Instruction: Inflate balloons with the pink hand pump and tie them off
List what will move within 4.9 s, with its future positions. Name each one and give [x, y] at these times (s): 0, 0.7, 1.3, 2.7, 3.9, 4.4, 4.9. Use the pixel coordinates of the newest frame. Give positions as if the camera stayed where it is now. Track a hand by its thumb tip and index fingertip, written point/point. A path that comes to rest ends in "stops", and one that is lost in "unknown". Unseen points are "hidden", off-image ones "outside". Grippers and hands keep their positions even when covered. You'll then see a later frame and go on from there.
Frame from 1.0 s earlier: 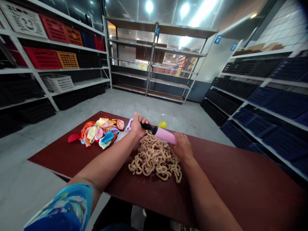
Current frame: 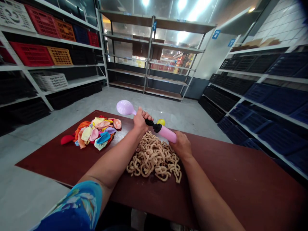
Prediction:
lavender balloon: [125, 108] [118, 106] [121, 103] [120, 103] [128, 104] [113, 101] [125, 99]
left hand: [141, 105]/[142, 116] [138, 103]/[142, 107] [142, 110]/[139, 111] [143, 112]/[139, 113] [150, 116]/[146, 117] [138, 107]/[134, 110] [148, 112]/[145, 115]

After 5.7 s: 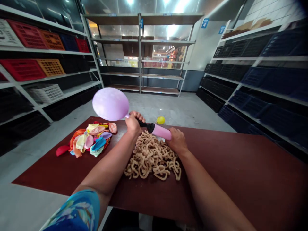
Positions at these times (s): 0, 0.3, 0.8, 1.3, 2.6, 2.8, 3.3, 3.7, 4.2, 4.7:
lavender balloon: [111, 104] [101, 103] [99, 102] [99, 102] [104, 103] [111, 105] [91, 105] [111, 103] [91, 105] [110, 105]
left hand: [137, 113]/[133, 116] [132, 111]/[128, 113] [129, 110]/[125, 112] [131, 110]/[127, 113] [134, 112]/[130, 115] [140, 115]/[136, 117] [126, 109]/[122, 111] [140, 114]/[136, 117] [126, 109]/[123, 111] [139, 115]/[136, 117]

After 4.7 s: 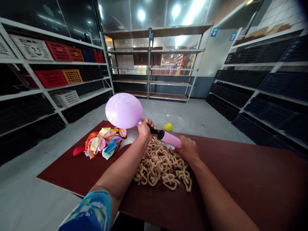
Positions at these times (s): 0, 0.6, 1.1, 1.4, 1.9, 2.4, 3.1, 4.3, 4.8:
pink hand pump: [166, 137] [167, 137] [168, 136] [170, 137] [165, 135] [169, 137] [169, 136] [177, 145] [208, 162]
lavender balloon: [124, 111] [118, 110] [110, 107] [112, 113] [120, 110] [116, 112] [103, 106] [132, 108] [111, 98]
left hand: [149, 121]/[146, 123] [144, 118]/[141, 121] [141, 117]/[138, 118] [142, 118]/[138, 119] [148, 119]/[144, 121] [145, 118]/[142, 120] [139, 115]/[136, 117] [158, 125]/[154, 126] [144, 120]/[140, 121]
right hand: [178, 147]/[177, 141] [180, 147]/[180, 142] [182, 146]/[181, 140] [183, 146]/[183, 140] [179, 145]/[178, 139] [181, 146]/[181, 140] [181, 146]/[182, 140] [168, 146]/[168, 137] [189, 152]/[194, 147]

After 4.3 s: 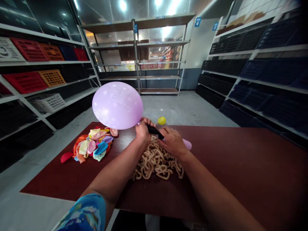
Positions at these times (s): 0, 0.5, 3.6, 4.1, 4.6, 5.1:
pink hand pump: [166, 137] [198, 149] [193, 149] stops
lavender balloon: [118, 105] [92, 97] [163, 107] [159, 103] [132, 104] [134, 106]
left hand: [147, 120]/[143, 122] [132, 116]/[128, 118] [148, 134]/[147, 137] [148, 132]/[147, 137] [131, 124]/[131, 127] [132, 124]/[133, 127]
right hand: [159, 139]/[159, 131] [180, 142]/[185, 136] [142, 128]/[140, 126] [146, 128]/[147, 126] [151, 141]/[148, 138] [151, 133]/[150, 132]

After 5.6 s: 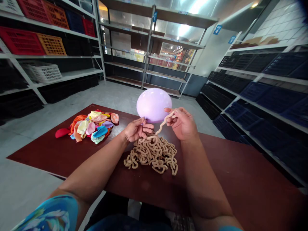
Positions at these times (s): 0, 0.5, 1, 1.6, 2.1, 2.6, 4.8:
lavender balloon: [154, 105] [154, 107] [153, 108] [150, 104] [175, 124] [171, 105] [148, 105]
piece of tan yarn: [163, 124] [153, 128] [155, 126] [157, 124] [154, 118] [144, 120] [145, 124]
left hand: [145, 120]/[146, 124] [144, 118]/[144, 121] [148, 120]/[149, 125] [146, 119]/[145, 122] [160, 139]/[160, 140] [150, 119]/[148, 123] [143, 119]/[143, 125]
right hand: [176, 110]/[175, 115] [157, 123]/[155, 123] [150, 126]/[148, 130] [172, 125]/[169, 124] [156, 121]/[156, 105] [164, 131]/[153, 136] [147, 125]/[145, 127]

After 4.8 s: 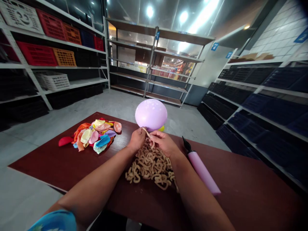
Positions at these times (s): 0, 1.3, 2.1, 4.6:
left hand: [146, 129]/[147, 135] [151, 137]/[151, 138] [150, 132]/[151, 135] [149, 134]/[146, 132]
right hand: [151, 136]/[149, 137] [151, 138]/[153, 139] [153, 132]/[154, 131] unknown

